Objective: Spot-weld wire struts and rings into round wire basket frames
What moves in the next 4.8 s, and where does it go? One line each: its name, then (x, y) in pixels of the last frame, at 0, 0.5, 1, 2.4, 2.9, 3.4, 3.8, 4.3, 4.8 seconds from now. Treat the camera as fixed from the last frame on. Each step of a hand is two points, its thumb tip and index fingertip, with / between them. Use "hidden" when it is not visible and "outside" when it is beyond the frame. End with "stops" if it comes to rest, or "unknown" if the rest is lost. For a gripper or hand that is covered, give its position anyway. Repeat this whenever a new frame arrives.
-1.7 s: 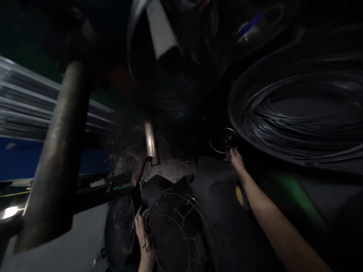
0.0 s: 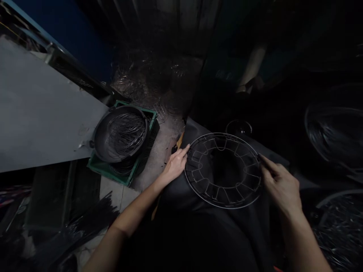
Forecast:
round wire grate with parallel bars: hidden hidden hidden hidden hidden hidden (249, 166) (227, 169) (225, 168)
left hand: (186, 155)/(190, 144) (186, 157)/(188, 146) (185, 158)/(187, 147) (181, 157)/(183, 147) (122, 128)/(117, 127) unknown
right hand: (262, 166)/(259, 155) (259, 165)/(255, 156) (264, 183)/(260, 170) (225, 203)/(260, 187) unknown

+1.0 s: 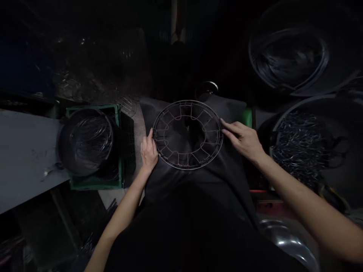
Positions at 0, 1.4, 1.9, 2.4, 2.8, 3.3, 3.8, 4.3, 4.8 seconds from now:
round wire grate with parallel bars: hidden hidden hidden hidden (168, 118) (185, 133) (184, 133) (184, 132) (183, 129)
left hand: (153, 140)/(151, 129) (149, 141)/(149, 131) (81, 138)/(76, 139) unknown
right hand: (223, 131)/(219, 122) (200, 164)/(223, 137) unknown

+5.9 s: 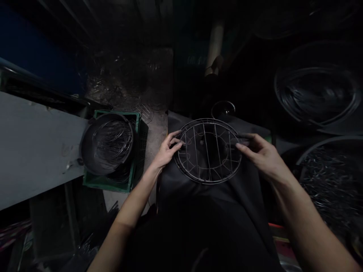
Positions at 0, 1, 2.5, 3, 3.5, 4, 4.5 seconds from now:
round wire basket frame: (208, 152) (213, 135) (224, 135) (220, 136) (216, 113) (214, 104) (218, 101)
round wire grate with parallel bars: (208, 150) (224, 128) hidden hidden hidden hidden hidden
small bent wire strut: hidden hidden hidden hidden (235, 122) (216, 107) (216, 104)
left hand: (182, 144)/(180, 133) (177, 155)/(169, 134) (213, 143)/(227, 117) (200, 141)/(223, 122) (195, 121)/(213, 100) (192, 118)/(206, 95) (192, 111)/(208, 91)
right hand: (234, 145)/(237, 138) (256, 165)/(268, 133) unknown

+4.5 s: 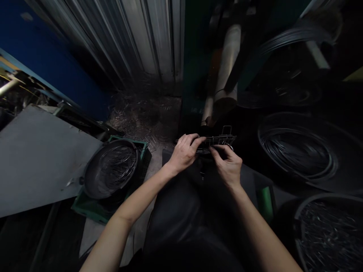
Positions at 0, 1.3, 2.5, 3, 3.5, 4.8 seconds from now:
round wire basket frame: (213, 144) (216, 131) (214, 132) (208, 135) (213, 167) (214, 153)
small bent wire strut: (210, 147) (210, 137) (211, 136) hidden hidden hidden
left hand: (192, 149)/(204, 137) (195, 139)/(203, 128) (195, 139)/(200, 125) (192, 142)/(184, 126) (196, 167)/(202, 149) (189, 156)/(207, 144)
right hand: (211, 149)/(211, 148) (211, 138)/(210, 137) (207, 141)/(205, 136) unknown

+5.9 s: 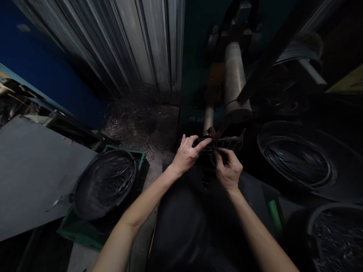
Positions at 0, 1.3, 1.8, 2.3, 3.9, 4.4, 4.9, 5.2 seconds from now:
round wire basket frame: (218, 144) (217, 144) (218, 143) (219, 144) (208, 144) (207, 172) (217, 163) (219, 160)
small bent wire strut: hidden hidden hidden hidden hidden hidden (250, 191) (241, 198)
left hand: (195, 150)/(209, 139) (193, 150)/(206, 137) (193, 150)/(207, 138) (195, 149)/(208, 140) (191, 154)/(184, 139) (183, 166)/(200, 162) (192, 164)/(207, 153) (198, 164)/(208, 147)
right hand: (216, 152)/(215, 151) (216, 150)/(214, 150) (217, 151)/(215, 150) (217, 152)/(216, 151) (314, 245)/(336, 265) (338, 257)/(355, 270) (266, 192)/(262, 190) (248, 200)/(245, 197)

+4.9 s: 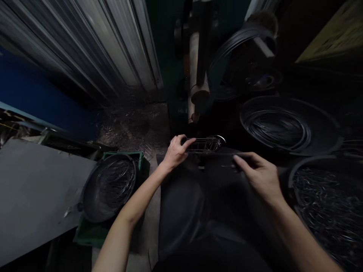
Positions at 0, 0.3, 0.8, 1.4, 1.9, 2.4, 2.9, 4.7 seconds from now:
round wire basket frame: (203, 145) (203, 141) (204, 141) (201, 134) (198, 126) (197, 125) (199, 128) (210, 159)
small bent wire strut: (229, 160) (229, 170) (210, 142) (200, 135) (197, 129) (197, 128) (199, 130) hidden
left hand: (183, 151)/(193, 138) (187, 149)/(192, 132) (187, 148)/(197, 133) (185, 144)/(194, 131) (185, 139)/(191, 126) (185, 137)/(191, 124) (186, 136)/(190, 124) (191, 163)/(199, 146)
right hand: (239, 157)/(239, 157) (234, 170)/(232, 170) (210, 143)/(210, 145) (201, 135)/(200, 136) (198, 131)/(198, 131) (198, 129)/(198, 129) (199, 132)/(197, 131) (304, 188)/(316, 199)

